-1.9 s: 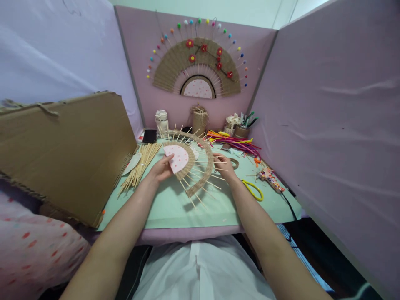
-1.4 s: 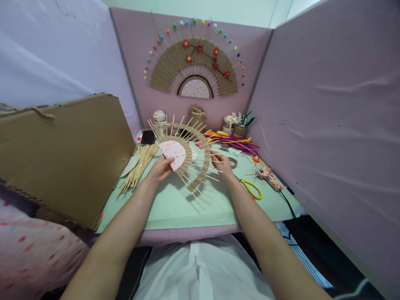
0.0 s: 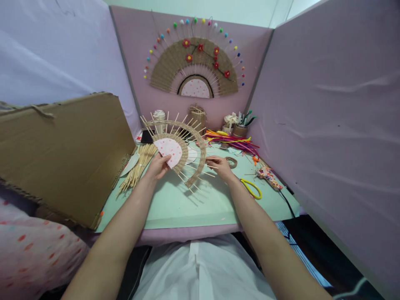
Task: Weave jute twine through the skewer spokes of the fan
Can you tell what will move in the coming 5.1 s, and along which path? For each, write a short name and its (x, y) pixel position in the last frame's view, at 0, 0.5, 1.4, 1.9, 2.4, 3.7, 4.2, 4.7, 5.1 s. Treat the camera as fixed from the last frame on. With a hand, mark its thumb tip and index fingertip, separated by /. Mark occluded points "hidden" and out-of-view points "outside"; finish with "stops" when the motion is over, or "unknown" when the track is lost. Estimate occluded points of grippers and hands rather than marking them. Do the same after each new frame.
cardboard fan with skewer spokes: (177, 152) (174, 150) (170, 147) (170, 147) (170, 148) (171, 147) (174, 147) (171, 145) (163, 140)
left hand: (171, 156)/(169, 148) (168, 155)/(165, 146) (167, 154)/(162, 145) (167, 153)/(163, 145) (167, 153)/(162, 145) (168, 153)/(163, 146) (176, 157)/(172, 147) (176, 158)/(175, 150) (171, 155)/(167, 147)

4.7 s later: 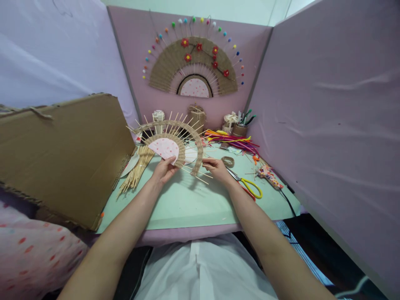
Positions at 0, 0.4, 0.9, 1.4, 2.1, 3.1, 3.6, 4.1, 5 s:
cardboard fan with skewer spokes: (171, 145) (163, 141) (164, 139) (163, 141) (168, 145) (175, 158) stops
jute twine: (203, 161) (203, 161) (206, 164) (209, 165) (208, 167) stops
left hand: (176, 158)/(175, 150) (171, 156)/(167, 147) (174, 155)/(169, 147) (174, 156)/(168, 149) (176, 156)/(172, 149) (174, 164)/(171, 169) (206, 170)/(206, 176) stops
right hand: (203, 165)/(199, 161) (206, 165)/(201, 163) (208, 167)/(206, 166) (212, 164)/(210, 159) (208, 167)/(209, 168) (209, 172)/(210, 176) (209, 170)/(209, 174) (208, 171)/(208, 176) (210, 171)/(208, 173)

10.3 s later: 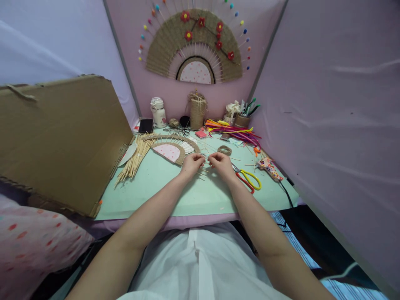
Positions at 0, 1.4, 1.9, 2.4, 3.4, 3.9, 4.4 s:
cardboard fan with skewer spokes: (172, 148) (172, 148) (173, 148) (169, 139) (160, 116) (160, 118) (160, 123)
left hand: (205, 158)/(205, 159) (190, 152)/(191, 155) (170, 156)/(168, 156) unknown

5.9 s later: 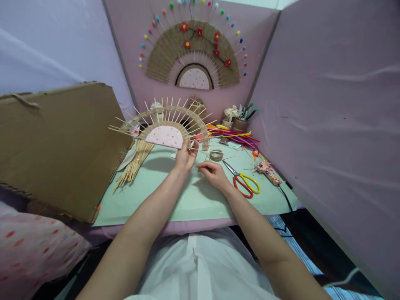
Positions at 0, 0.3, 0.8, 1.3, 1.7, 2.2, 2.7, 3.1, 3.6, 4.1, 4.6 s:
cardboard fan with skewer spokes: (168, 130) (166, 132) (175, 144) (174, 140) (181, 139) (182, 137) (175, 139) (170, 134) (170, 138) (175, 141) (174, 142)
jute twine: (198, 166) (205, 165) (204, 166) (213, 161) (217, 167) (217, 168) (213, 165) stops
left hand: (187, 139)/(188, 138) (185, 141)/(189, 140) (198, 150)/(204, 149) (202, 154)/(207, 153) (208, 159)/(213, 158) (207, 159)/(214, 158) (203, 154)/(208, 153) (205, 154)/(210, 152) (205, 154)/(209, 151) (201, 154)/(206, 149) (201, 154)/(206, 147)
right hand: (202, 168)/(197, 168) (205, 169)/(210, 169) (205, 167)/(202, 169) (220, 162)/(217, 158) (220, 159)/(218, 160) (219, 161)/(216, 159) (217, 165)/(219, 160) (216, 164)/(216, 168) (215, 164)/(216, 167) (213, 167)/(214, 166) (213, 168)/(215, 170)

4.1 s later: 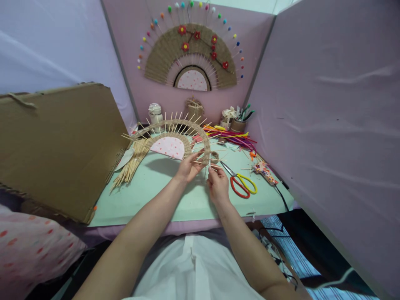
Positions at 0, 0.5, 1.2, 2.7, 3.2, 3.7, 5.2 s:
cardboard fan with skewer spokes: (172, 142) (171, 142) (177, 146) (174, 139) (174, 140) (180, 151) (178, 158)
left hand: (198, 154)/(203, 149) (199, 154)/(203, 148) (202, 157)/(207, 154) (207, 158)/(210, 154) (208, 158)/(212, 155) (215, 165)/(213, 162) (209, 170)/(209, 166)
right hand: (210, 167)/(211, 166) (209, 169)/(212, 170) (214, 168)/(213, 167) (216, 167)/(214, 172) (217, 167)/(215, 172) (218, 168)/(217, 172) (216, 171)/(215, 169)

